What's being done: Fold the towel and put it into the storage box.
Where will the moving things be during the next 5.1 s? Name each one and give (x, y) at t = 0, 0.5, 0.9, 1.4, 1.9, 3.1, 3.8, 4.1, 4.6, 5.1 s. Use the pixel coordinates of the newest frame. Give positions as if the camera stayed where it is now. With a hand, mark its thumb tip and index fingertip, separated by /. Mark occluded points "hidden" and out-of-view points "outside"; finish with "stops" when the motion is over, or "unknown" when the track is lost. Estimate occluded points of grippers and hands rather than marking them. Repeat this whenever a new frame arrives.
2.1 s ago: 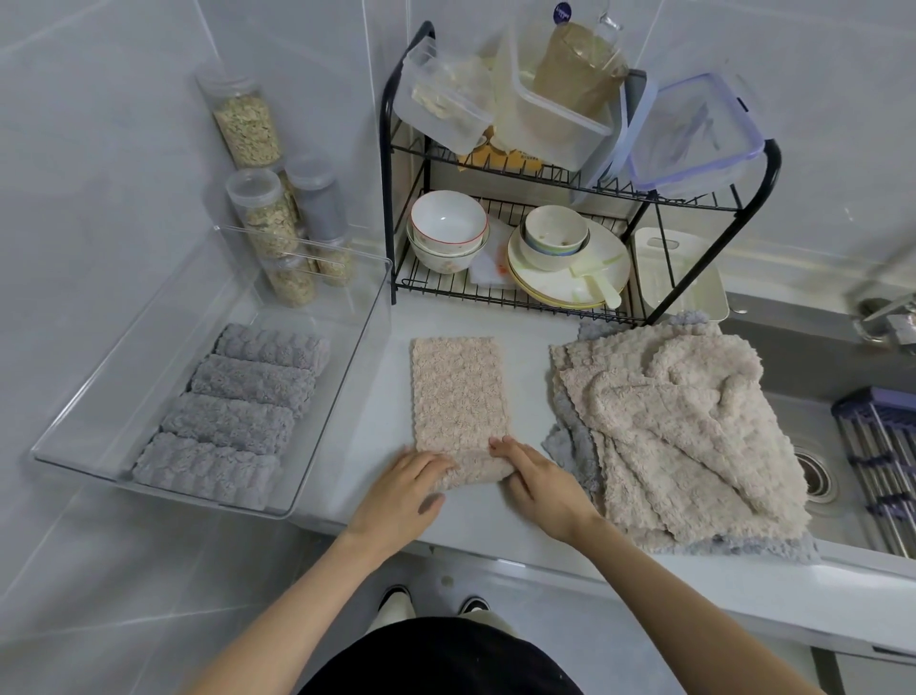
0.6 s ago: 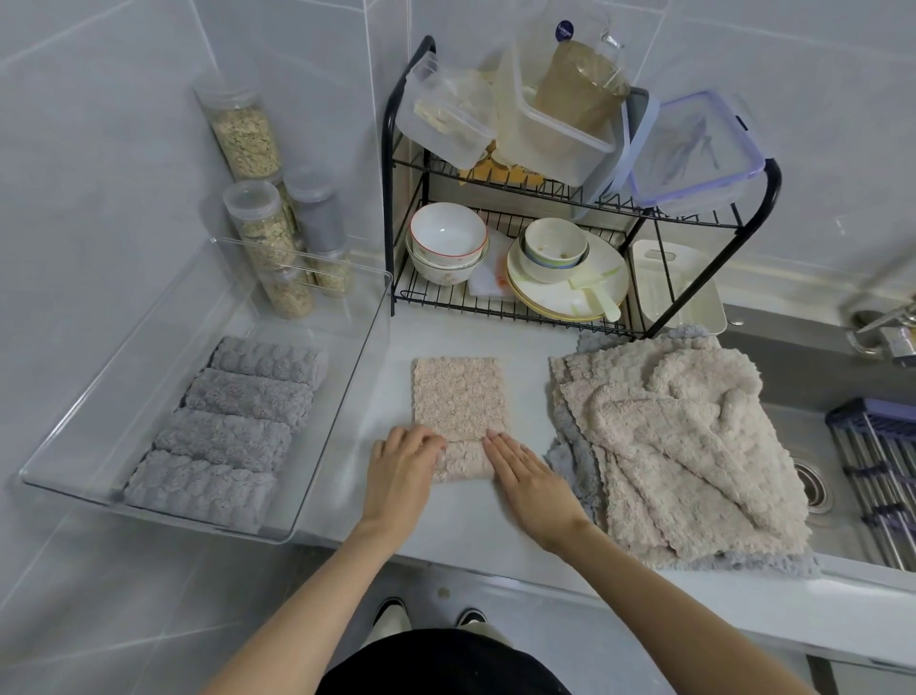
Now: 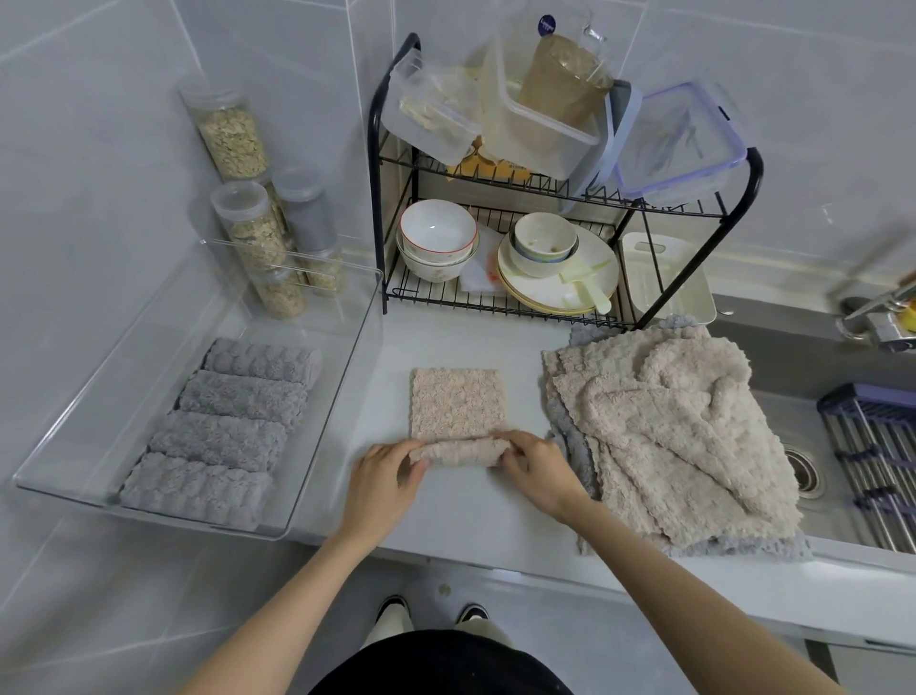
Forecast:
beige fluffy towel: (458, 418) (458, 430) (461, 427) (461, 428) (463, 430) (475, 395) (312, 318) (307, 331) (318, 348) (323, 345)
left hand: (425, 459)/(425, 447) (427, 442)/(412, 466) (427, 436)/(411, 449) (424, 477)/(443, 447) (426, 449)/(431, 432) (431, 387)/(422, 389) (228, 296)/(224, 293) (226, 295)/(236, 291) (233, 302)/(246, 299) (249, 329)/(272, 307)
right hand: (508, 448)/(492, 431) (520, 446)/(504, 428) (493, 485)/(460, 441) (519, 472)/(484, 427) (511, 444)/(495, 426) (526, 368)/(525, 368) (337, 288)/(342, 278) (314, 293)/(322, 290) (316, 312)/(319, 309) (315, 325)/(327, 327)

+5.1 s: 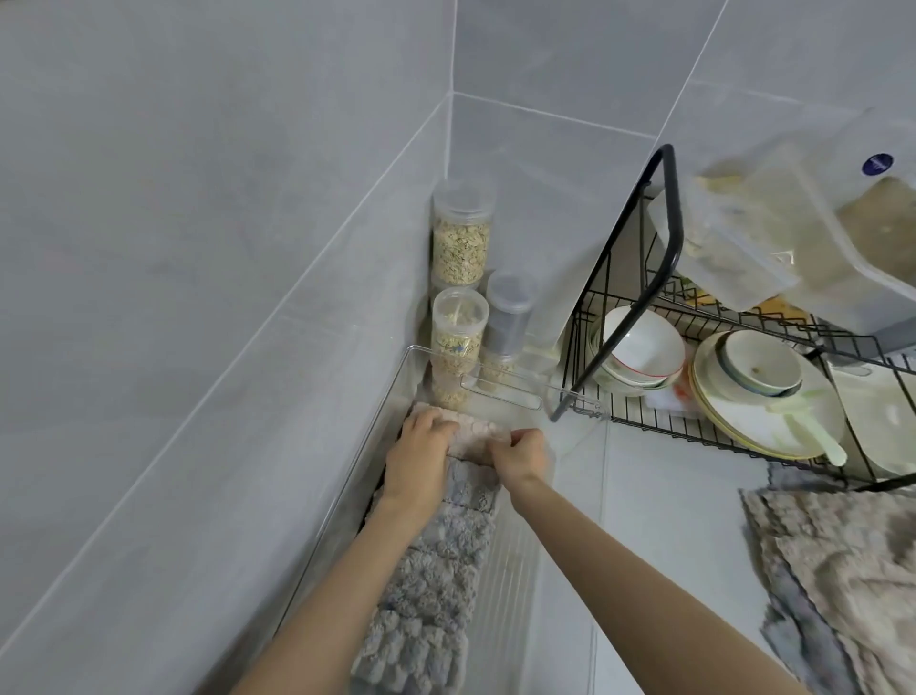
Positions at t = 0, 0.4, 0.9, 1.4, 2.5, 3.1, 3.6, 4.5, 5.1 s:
beige fluffy towel: (465, 436) (466, 436) (423, 419) stops
beige fluffy towel: (873, 588) (873, 588) (873, 588) (873, 588) (828, 574) (803, 566) (812, 572) (697, 416) (668, 526)
left hand: (433, 441)/(455, 415) (437, 441)/(452, 412) (520, 396)/(535, 365) (785, 483)/(795, 458) (854, 554)/(877, 539) (865, 652)/(850, 673) (885, 677)/(846, 664) (698, 397)/(703, 411) (657, 591)/(645, 567)
right hand: (499, 441)/(508, 441) (503, 448)/(498, 455) (598, 408)/(584, 392) (876, 554)/(849, 536) outside outside outside outside (886, 614)/(890, 621)

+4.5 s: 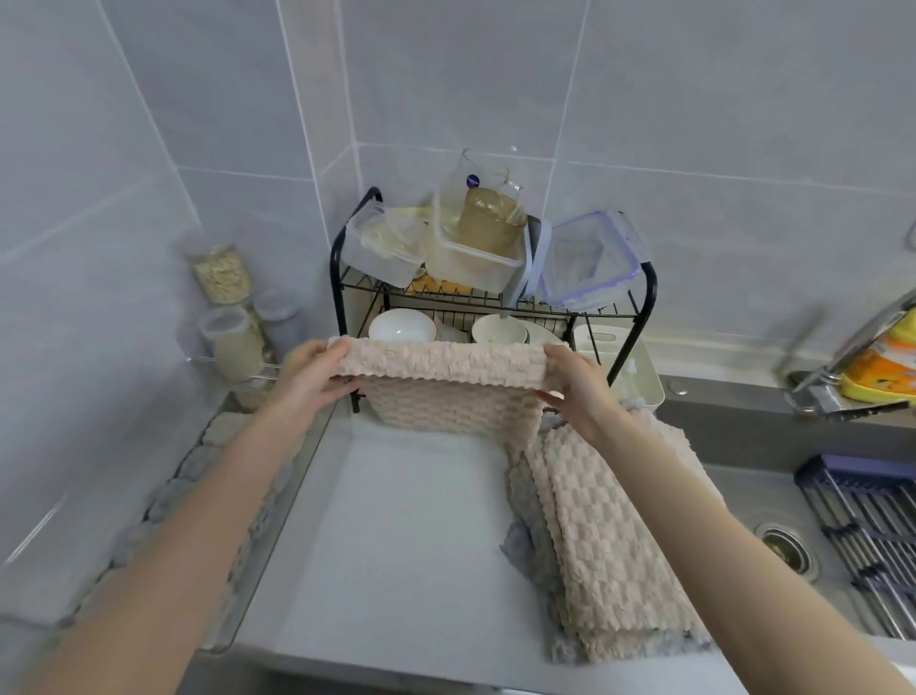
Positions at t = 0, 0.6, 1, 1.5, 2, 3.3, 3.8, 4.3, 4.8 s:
beige fluffy towel: (449, 383) (450, 482) (434, 514) (439, 498) (441, 490) (439, 510) (439, 504) (440, 516) (428, 531)
left hand: (348, 342)/(350, 351) (347, 496)/(341, 481) (344, 565)/(358, 570) (355, 523)/(360, 525) (349, 491)/(345, 500) (364, 528)/(338, 499) (421, 529)/(405, 488) (391, 556)/(395, 511) (395, 553)/(390, 539)
right hand: (540, 349)/(536, 360) (537, 487)/(543, 493) (537, 509)/(522, 518) (523, 485)/(515, 494) (506, 436)/(509, 447) (502, 449)/(511, 421) (525, 466)/(524, 458) (505, 474)/(505, 449) (452, 440)/(427, 433)

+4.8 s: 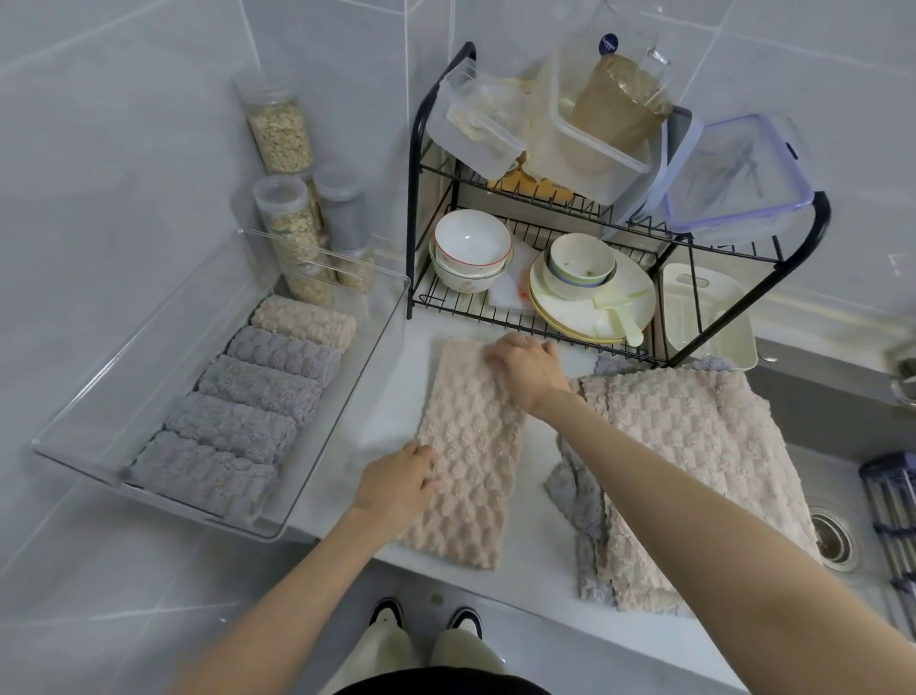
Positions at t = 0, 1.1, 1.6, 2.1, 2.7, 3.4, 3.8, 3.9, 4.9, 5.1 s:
left hand: (438, 469)/(434, 454) (419, 515)/(435, 494) (427, 558)/(439, 524) (420, 521)/(433, 502) (423, 515)/(411, 530) (418, 485)/(391, 509) (415, 483)/(395, 505) (414, 482)/(397, 505) (413, 497)/(419, 485) (411, 513)/(439, 493)
right hand: (513, 368)/(486, 355) (500, 543)/(490, 530) (502, 546)/(493, 539) (515, 538)/(498, 518) (514, 530)/(503, 516) (509, 477)/(508, 488) (509, 479)/(513, 482) (508, 479)/(512, 480) (512, 535)/(479, 490) (493, 517)/(477, 489)

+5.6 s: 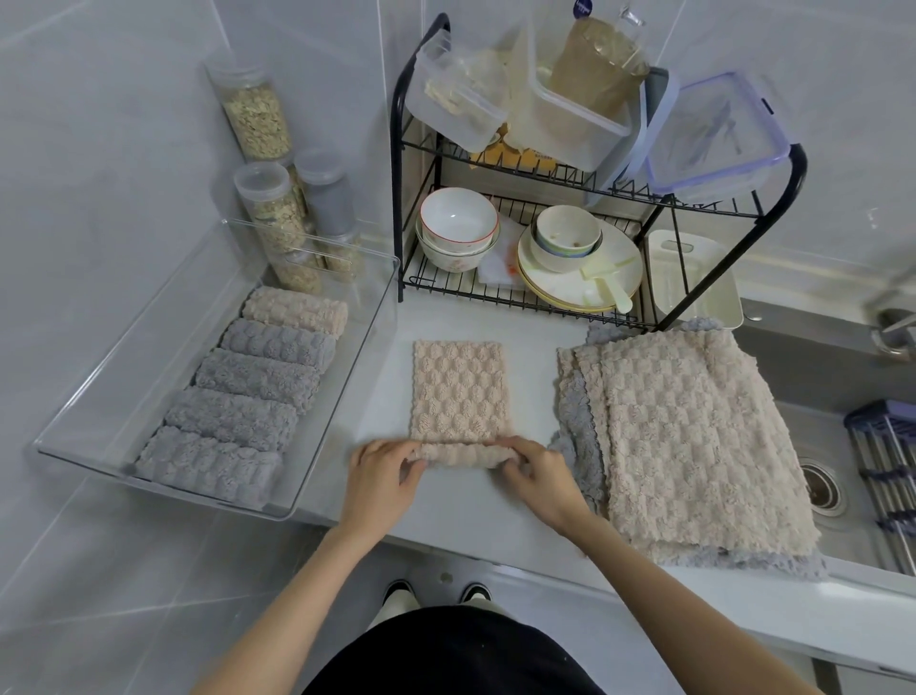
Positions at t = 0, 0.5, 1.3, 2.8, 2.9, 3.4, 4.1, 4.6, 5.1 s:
beige fluffy towel: (461, 406) (460, 406) (459, 404) (462, 421) (457, 421) (460, 419) (461, 416) (467, 425) (466, 422)
left hand: (423, 456)/(422, 449) (427, 436)/(411, 458) (425, 433)/(410, 448) (429, 426)/(410, 453) (427, 428)/(409, 452) (426, 425)/(410, 449) (431, 445)/(435, 416) (431, 424)/(411, 449) (428, 423)/(422, 432)
right hand: (507, 459)/(490, 441) (507, 435)/(518, 433) (520, 474)/(492, 435) (520, 435)/(512, 418) (508, 444)/(484, 417) (511, 475)/(480, 428) (505, 452)/(485, 419) (503, 422)/(512, 426) (500, 416)/(513, 426)

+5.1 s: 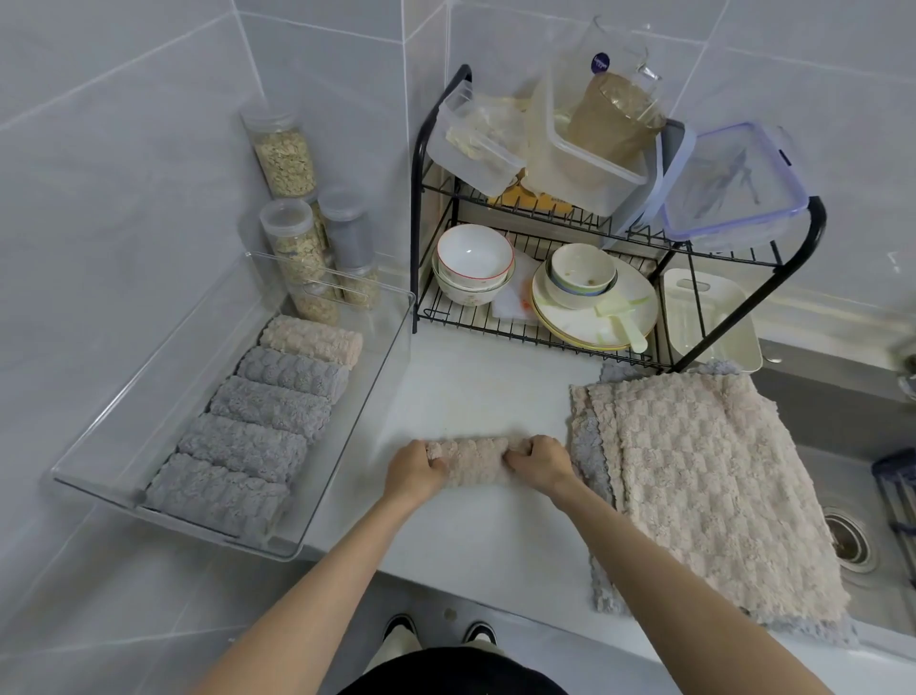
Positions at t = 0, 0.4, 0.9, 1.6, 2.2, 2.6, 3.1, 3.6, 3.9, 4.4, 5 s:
beige fluffy towel: (475, 460) (472, 399) (311, 408) (316, 491) (317, 467) (317, 467) (317, 467) (317, 467) (317, 467) (317, 467) hidden
beige fluffy towel: (720, 493) (720, 493) (720, 493) (720, 493) (720, 493) (720, 493) (768, 498) (840, 476) (869, 486) (870, 511) (631, 355)
left hand: (437, 458)/(431, 468) (434, 403)/(425, 396) (293, 444)/(285, 416) (276, 498)/(276, 487) (297, 397)/(303, 395) (468, 360)/(479, 345) (591, 453)/(599, 439) (652, 476)/(680, 406) (662, 412)/(678, 391) (630, 409)/(632, 404) (466, 237)/(481, 238)
right hand: (510, 454)/(524, 465) (509, 378)/(512, 368) (329, 364)/(340, 358) (321, 440)/(325, 433) (350, 343)/(347, 348) (560, 381)/(552, 375) (633, 517)/(655, 520) (726, 475)/(718, 473) (795, 453)/(778, 458) (755, 413)/(767, 439) (661, 287)/(655, 289)

